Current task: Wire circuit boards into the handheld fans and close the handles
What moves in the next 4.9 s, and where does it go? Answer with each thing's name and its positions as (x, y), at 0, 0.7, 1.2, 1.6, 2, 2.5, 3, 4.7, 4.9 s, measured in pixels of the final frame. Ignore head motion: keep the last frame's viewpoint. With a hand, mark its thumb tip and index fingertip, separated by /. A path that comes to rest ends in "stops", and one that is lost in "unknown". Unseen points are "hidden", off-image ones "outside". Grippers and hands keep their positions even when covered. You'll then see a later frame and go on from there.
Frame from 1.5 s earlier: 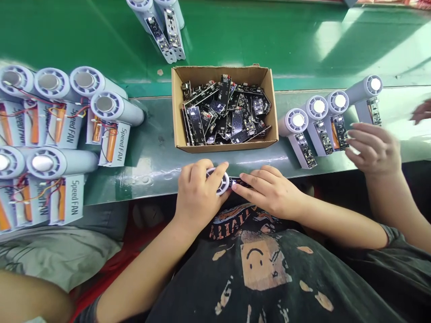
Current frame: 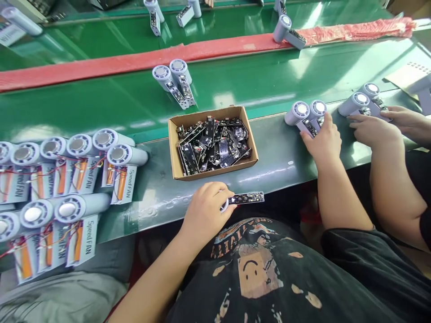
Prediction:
lavender handheld fan with circuit board: (234, 200) (234, 196) (234, 196) (233, 196) (234, 196) (234, 196) (233, 197) (296, 128) (296, 128)
lavender handheld fan with circuit board: (168, 83) (168, 83) (168, 83) (168, 83) (168, 83) (168, 83) (168, 83) (209, 144) (221, 153)
lavender handheld fan with circuit board: (182, 79) (182, 79) (182, 79) (182, 79) (182, 79) (182, 79) (182, 79) (233, 119) (247, 137)
left hand: (231, 202)/(233, 197) (233, 199)/(235, 194) (233, 199)/(235, 194) (232, 198)/(235, 193) (233, 199)/(235, 193) (233, 200)/(234, 194) (234, 199)/(236, 189) (231, 158)/(229, 140) (232, 165)/(234, 157)
right hand: (299, 136)/(327, 114) (251, 200)/(246, 195) (252, 200)/(245, 196) (250, 200)/(246, 197) (253, 199)/(247, 197) (251, 204)/(246, 198) (246, 201)/(241, 189) (228, 165)/(235, 120) (241, 172)/(237, 141)

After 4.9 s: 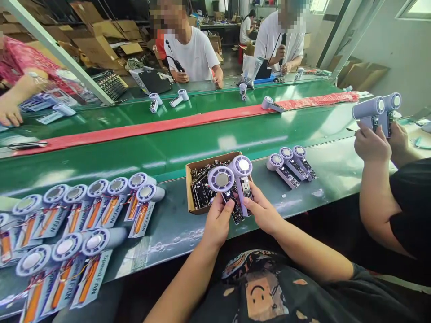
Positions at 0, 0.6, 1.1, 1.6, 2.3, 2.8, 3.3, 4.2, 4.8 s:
lavender handheld fan with circuit board: (226, 188) (213, 198) (217, 197) (214, 197) (215, 198) (216, 199) (215, 200) (271, 195) (266, 183)
lavender handheld fan with circuit board: (243, 177) (237, 186) (240, 186) (238, 186) (238, 187) (240, 188) (238, 188) (281, 187) (274, 176)
left hand: (233, 197)/(235, 192) (227, 213)/(226, 202) (229, 214)/(230, 202) (229, 217)/(228, 202) (229, 215)/(228, 204) (230, 217)/(230, 205) (230, 220)/(228, 205) (284, 215)/(285, 200) (272, 206)/(270, 194)
right hand: (240, 203)/(237, 179) (241, 205)/(239, 187) (245, 209)/(245, 188) (242, 208)/(241, 188) (240, 207)/(242, 190) (243, 211)/(244, 192) (241, 211)/(242, 192) (276, 212)/(278, 186) (269, 196)/(275, 173)

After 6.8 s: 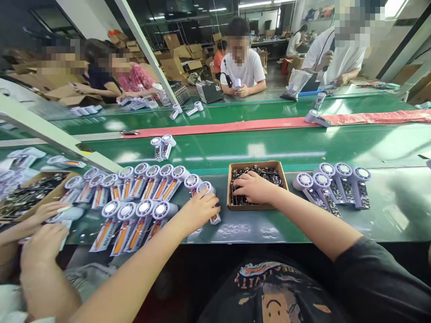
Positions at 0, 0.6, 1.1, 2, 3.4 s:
lavender handheld fan with exposed orange battery: (209, 199) (245, 232) (265, 220) (260, 219) (254, 226)
black circuit board: hidden hidden (276, 197) (233, 221) (236, 221)
left hand: (208, 209)/(218, 212) (265, 238)/(264, 239) (262, 224)/(266, 214) (235, 223)/(235, 227) (249, 238)/(254, 234)
right hand: (245, 196)/(234, 195) (243, 184)/(238, 187) (275, 186)/(272, 187) (272, 227)/(266, 217) (256, 231)/(254, 232)

